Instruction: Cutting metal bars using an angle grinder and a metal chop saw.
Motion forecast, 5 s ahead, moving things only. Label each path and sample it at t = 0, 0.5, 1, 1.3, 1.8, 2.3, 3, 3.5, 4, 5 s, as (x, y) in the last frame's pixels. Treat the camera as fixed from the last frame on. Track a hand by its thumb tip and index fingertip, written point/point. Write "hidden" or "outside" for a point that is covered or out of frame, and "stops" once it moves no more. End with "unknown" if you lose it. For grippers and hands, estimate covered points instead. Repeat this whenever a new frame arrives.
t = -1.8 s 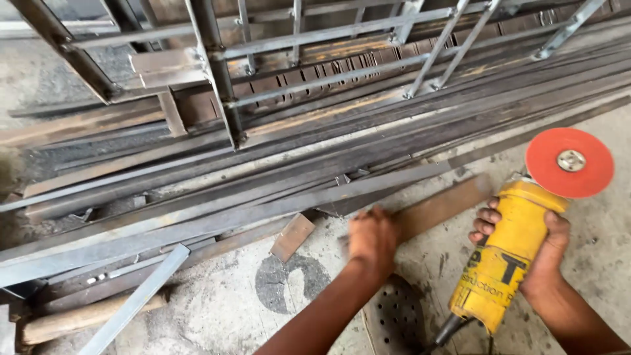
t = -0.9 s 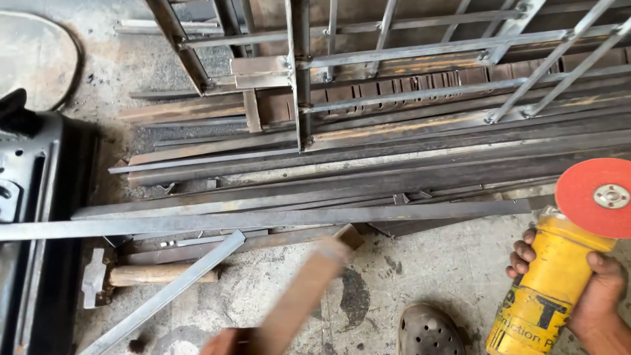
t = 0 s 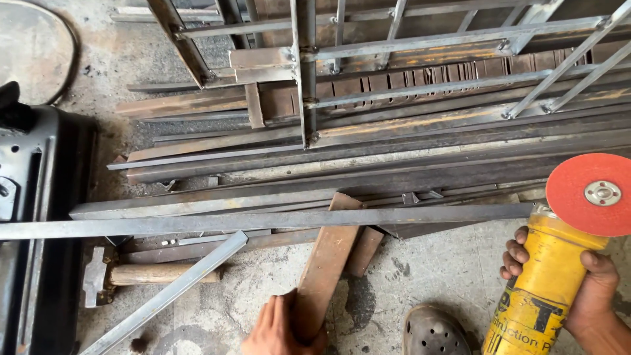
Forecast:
yellow angle grinder with red disc: (552, 264) (551, 262) (540, 254) (523, 257) (518, 262) (532, 243) (555, 269) outside outside outside
long rusty steel plate: (317, 286) (290, 265) (268, 261) (288, 263) (292, 264) (305, 268) (345, 249) stops
long gray flat steel bar: (266, 221) (266, 221) (266, 221) (266, 221) (266, 221) (266, 221) (266, 221) (266, 221) (266, 221) (345, 215)
left hand: (318, 330)/(287, 289) (272, 301)/(264, 265) (268, 276)/(267, 239) (287, 278)/(280, 244) (295, 292)/(281, 237) (314, 294)/(291, 244) (375, 284)/(345, 253) outside outside (347, 217)/(317, 192)
right hand: (587, 259)/(528, 244) (581, 258)/(519, 241) (564, 256)/(512, 231) (546, 258)/(497, 232) (514, 267)/(492, 244) (554, 240)/(515, 209) (581, 271)/(536, 236) outside outside outside/(627, 219)

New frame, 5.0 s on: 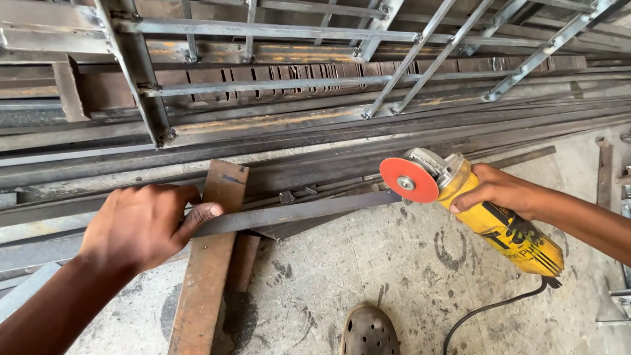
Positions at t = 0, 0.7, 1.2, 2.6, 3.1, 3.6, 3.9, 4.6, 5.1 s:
yellow angle grinder with red disc: (478, 209) (475, 209) (474, 209) (487, 215) (493, 221) (493, 222) (492, 222) (492, 221) (489, 216)
long gray flat steel bar: (202, 227) (202, 227) (204, 225) (209, 223) (215, 220) (212, 221) stops
left hand: (208, 229)/(170, 204) (205, 231)/(198, 180) (220, 226)/(186, 176) (208, 234)/(188, 173) (169, 222)/(210, 224) (210, 231)/(181, 167) (217, 230)/(180, 169) stops
right hand: (456, 210)/(445, 200) (454, 213)/(443, 198) (454, 213)/(443, 200) (465, 222)/(453, 201) (470, 227)/(459, 208) (468, 230)/(459, 208) (468, 230)/(457, 208) (468, 228)/(457, 208) (467, 223)/(460, 202)

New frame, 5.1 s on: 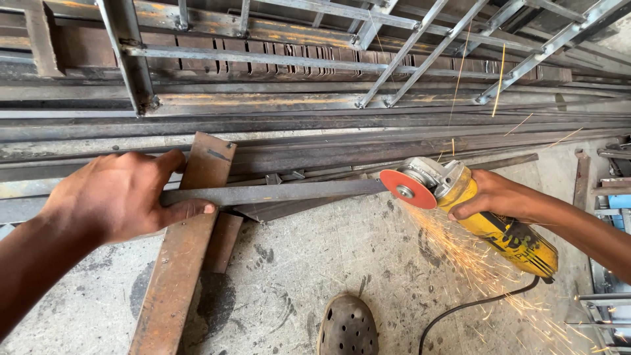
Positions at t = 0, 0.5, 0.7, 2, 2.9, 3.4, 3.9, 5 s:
left hand: (198, 205)/(167, 147) (204, 203)/(169, 150) (201, 203)/(167, 147) (202, 204)/(164, 164) (202, 205)/(164, 164) (200, 203)/(160, 164) (186, 210)/(144, 171) (201, 206)/(159, 182)

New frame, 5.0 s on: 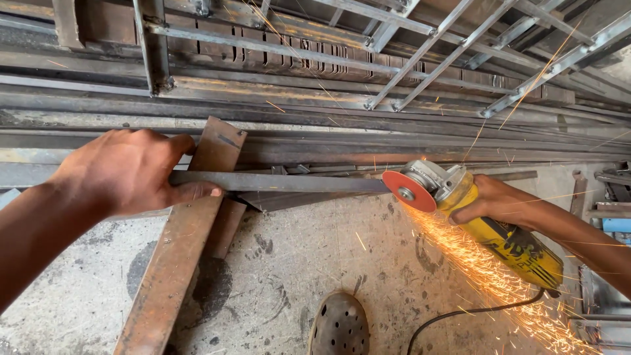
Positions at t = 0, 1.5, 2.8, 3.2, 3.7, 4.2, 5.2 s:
yellow angle grinder with red disc: (478, 221) (471, 212) (477, 220) (465, 215) (466, 217) (456, 207) (473, 218)
left hand: (211, 190)/(170, 164) (210, 186)/(177, 153) (166, 204)/(149, 162) (202, 190)/(138, 190) (208, 189)/(142, 198) (210, 189)/(170, 162) (209, 190)/(179, 138)
right hand: (456, 221)/(447, 202) (448, 215)/(440, 197) (456, 220)/(450, 205) (448, 217)/(439, 198) (452, 217)/(439, 200) (442, 209)/(427, 193) (456, 216)/(450, 197)

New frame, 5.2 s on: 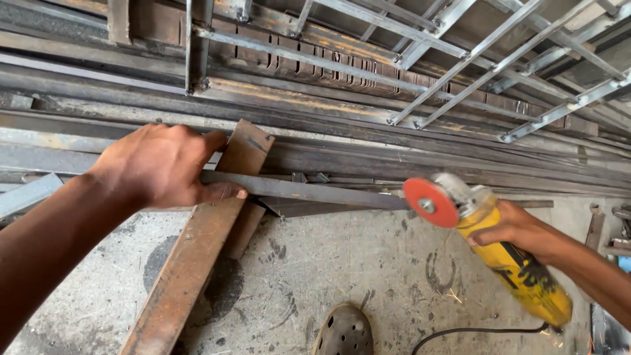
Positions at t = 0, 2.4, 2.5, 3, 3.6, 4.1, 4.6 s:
yellow angle grinder with red disc: (493, 242) (418, 288) (422, 291) (400, 284) (397, 277) stops
left hand: (237, 189)/(211, 136) (400, 338)/(405, 304) (396, 340)/(400, 305) (391, 321)/(373, 295) (414, 331)/(373, 289) (421, 344)/(372, 286) outside/(373, 286)
right hand: (475, 239)/(469, 218) (445, 273)/(407, 268) (447, 275)/(410, 270) (402, 285)/(389, 271) (399, 288)/(382, 266) (398, 286)/(380, 263) (398, 283)/(382, 258)

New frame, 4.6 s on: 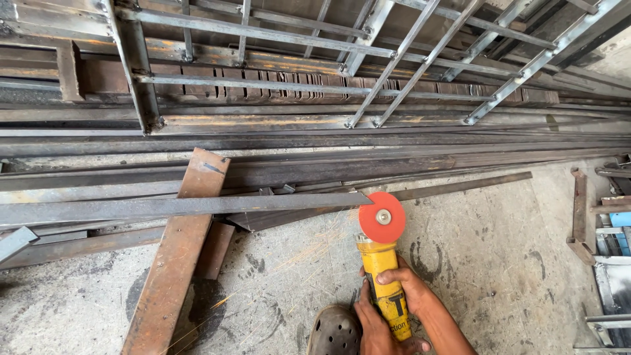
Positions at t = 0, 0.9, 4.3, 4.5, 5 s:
yellow angle grinder with red disc: (383, 268) (380, 265) (417, 278) (426, 275) (419, 269)
left hand: (428, 347)/(362, 286) (422, 342)/(364, 283) (416, 315)/(403, 309) (412, 323)/(408, 295) (397, 312)/(395, 300)
right hand: (381, 278)/(365, 257) (380, 276)/(363, 253) (412, 299)/(415, 274) (448, 272)/(404, 265) (413, 264)/(406, 261)

